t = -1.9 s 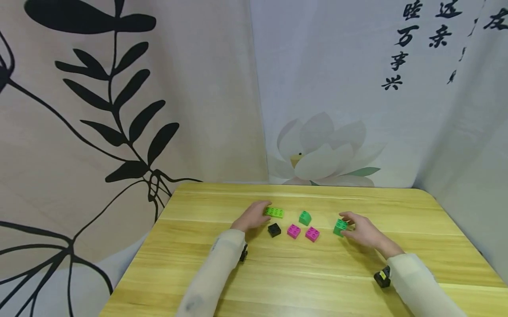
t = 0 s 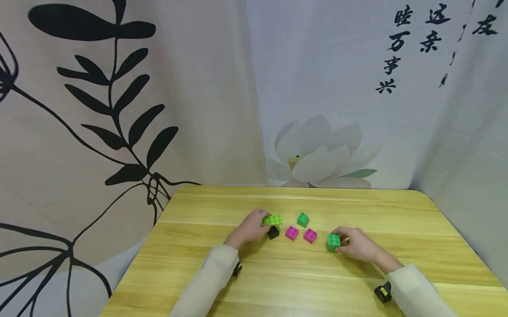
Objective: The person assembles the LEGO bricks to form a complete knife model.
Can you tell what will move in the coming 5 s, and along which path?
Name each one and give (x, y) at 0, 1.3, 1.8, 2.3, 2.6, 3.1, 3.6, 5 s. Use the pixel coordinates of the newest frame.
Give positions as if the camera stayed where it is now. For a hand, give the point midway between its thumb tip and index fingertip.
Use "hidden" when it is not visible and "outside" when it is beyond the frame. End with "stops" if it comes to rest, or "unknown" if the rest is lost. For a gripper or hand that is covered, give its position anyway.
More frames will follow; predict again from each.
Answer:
lime green 2x4 LEGO plate: (272, 220) (304, 238) (310, 241) (313, 242) (315, 242) stops
tall green LEGO brick: (333, 242) (318, 249) (317, 252) stops
left hand: (267, 220) (298, 238) (305, 241) (307, 242) (309, 243) (310, 243) stops
right hand: (328, 242) (314, 249) stops

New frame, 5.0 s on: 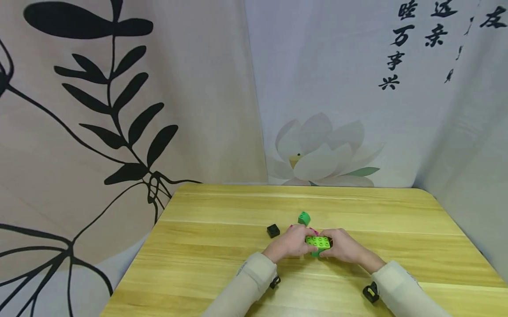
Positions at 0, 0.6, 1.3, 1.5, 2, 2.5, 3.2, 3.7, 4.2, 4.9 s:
left hand: (314, 243) (314, 243) (313, 246) (313, 246) (312, 247) (313, 245) (311, 246) (305, 249) (276, 231) (270, 231)

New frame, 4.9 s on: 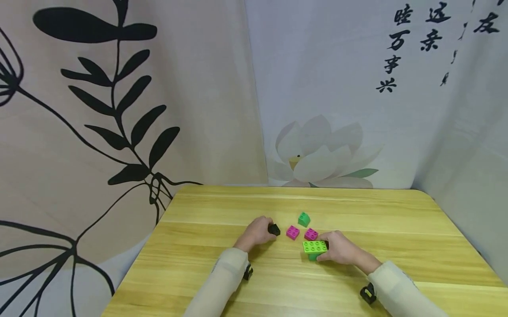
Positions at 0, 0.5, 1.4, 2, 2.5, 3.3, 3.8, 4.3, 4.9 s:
black LEGO brick: (274, 230) (276, 230) (295, 231) (308, 241) (311, 243) (313, 242) stops
left hand: (271, 232) (274, 232) (292, 233) (306, 241) (310, 243) stops

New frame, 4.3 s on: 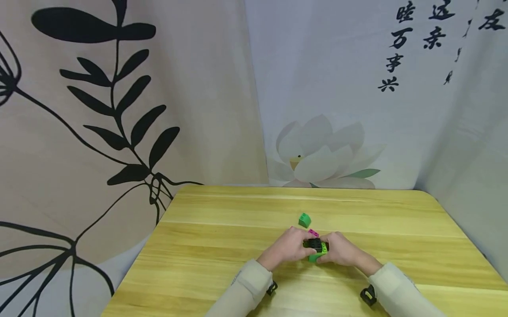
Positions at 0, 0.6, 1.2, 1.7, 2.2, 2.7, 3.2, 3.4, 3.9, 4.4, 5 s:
lime green 2x4 LEGO plate: (322, 249) (322, 250) (321, 250) (315, 250) stops
magenta 2x2 LEGO brick: (292, 230) (292, 230) (292, 230) (292, 230) (292, 230) (293, 234) (292, 236) (292, 238) (294, 233) (298, 231) (306, 240)
left hand: (313, 247) (312, 246) (312, 246) (303, 243) (288, 233) (290, 234) (290, 237) (289, 238) (293, 234) (298, 233) (307, 240)

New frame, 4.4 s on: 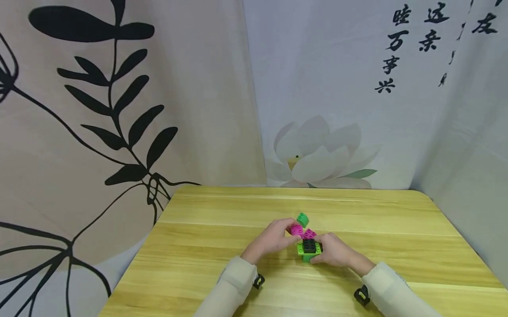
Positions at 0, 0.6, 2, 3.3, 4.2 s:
magenta 2x2 LEGO brick: (297, 230) (305, 239) (309, 240) stops
left hand: (296, 233) (305, 240) (308, 243) stops

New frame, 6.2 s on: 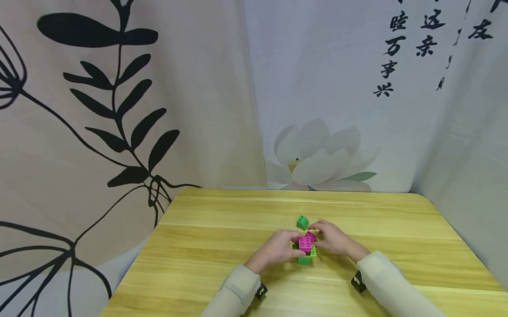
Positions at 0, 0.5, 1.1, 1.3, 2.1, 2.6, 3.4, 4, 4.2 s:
magenta 2x2 LEGO brick: (311, 237) (311, 235) (311, 233) (315, 231) (317, 227) (311, 232) (306, 236) stops
right hand: (305, 237) (303, 236) (304, 234) (306, 232) (310, 226) (306, 233) (300, 236) stops

